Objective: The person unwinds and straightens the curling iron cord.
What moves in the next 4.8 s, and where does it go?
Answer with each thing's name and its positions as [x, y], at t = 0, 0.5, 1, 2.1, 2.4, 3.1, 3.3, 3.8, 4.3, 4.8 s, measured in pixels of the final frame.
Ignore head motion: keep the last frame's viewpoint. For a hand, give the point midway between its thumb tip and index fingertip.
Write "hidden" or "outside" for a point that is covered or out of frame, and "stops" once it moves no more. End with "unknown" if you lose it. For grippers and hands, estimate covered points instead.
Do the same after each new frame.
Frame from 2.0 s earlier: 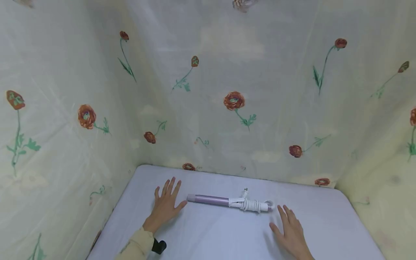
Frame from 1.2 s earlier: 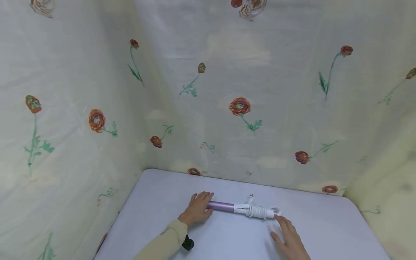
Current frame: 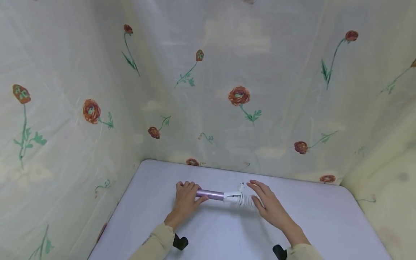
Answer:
purple and white curling iron with cord: [225, 196] [225, 196] [226, 194] [231, 194] [228, 192] [227, 190] [229, 189] [230, 185] [227, 181] [227, 181]
left hand: [213, 189] [212, 189] [214, 187] [218, 187] [216, 185] [216, 183] [216, 182] [217, 179] [214, 176] [215, 176]
right hand: [255, 185] [246, 188] [248, 186] [250, 187] [248, 185] [250, 182] [251, 182] [254, 181] [252, 185] [252, 192]

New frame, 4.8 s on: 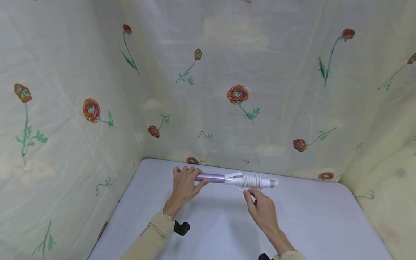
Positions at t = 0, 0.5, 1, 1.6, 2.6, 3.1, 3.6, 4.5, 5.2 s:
purple and white curling iron with cord: [226, 179] [224, 181] [221, 183] [221, 181] [220, 188] [220, 188] [221, 187] [221, 186] [220, 183]
left hand: [214, 174] [212, 176] [209, 177] [209, 176] [208, 181] [209, 181] [209, 180] stops
right hand: [250, 189] [244, 195] [246, 194] [254, 185] [261, 173] [263, 169] [261, 174] [258, 198] [254, 183]

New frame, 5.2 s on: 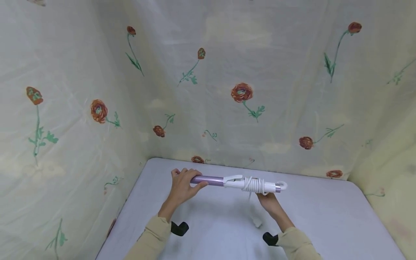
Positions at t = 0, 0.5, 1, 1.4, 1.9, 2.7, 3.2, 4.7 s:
right hand: [259, 181] [258, 181] [262, 176] [261, 168] [263, 166] [259, 187] [257, 195] [270, 178]

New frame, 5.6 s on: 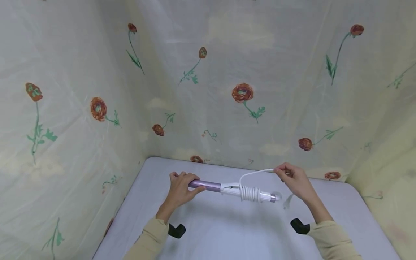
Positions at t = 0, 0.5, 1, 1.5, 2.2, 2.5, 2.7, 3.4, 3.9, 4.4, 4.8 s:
right hand: [278, 168] [278, 172] [265, 196] [253, 215] [244, 223] [251, 196] [251, 192] [251, 183] [253, 187] [258, 188] [261, 184]

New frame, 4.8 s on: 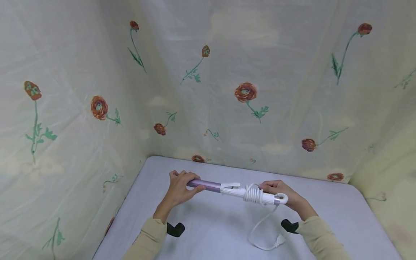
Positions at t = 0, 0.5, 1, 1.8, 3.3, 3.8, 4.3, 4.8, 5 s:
purple and white curling iron with cord: [223, 188] [224, 191] [223, 187] [223, 179] [223, 189] [223, 190] [223, 188] [222, 185] [222, 183]
right hand: [263, 185] [267, 180] [266, 181] [255, 202] [262, 193] [270, 181] [274, 176] [279, 185] [279, 197]

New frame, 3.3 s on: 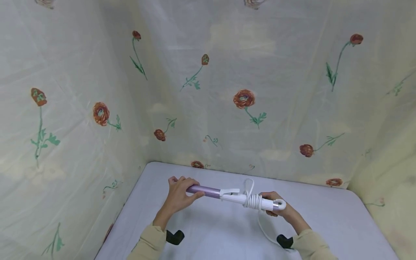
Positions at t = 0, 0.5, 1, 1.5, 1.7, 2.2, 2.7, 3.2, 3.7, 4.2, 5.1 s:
right hand: [261, 197] [269, 186] [273, 181] [278, 189] [278, 201] [267, 234] [256, 237] [259, 195] [256, 195] unknown

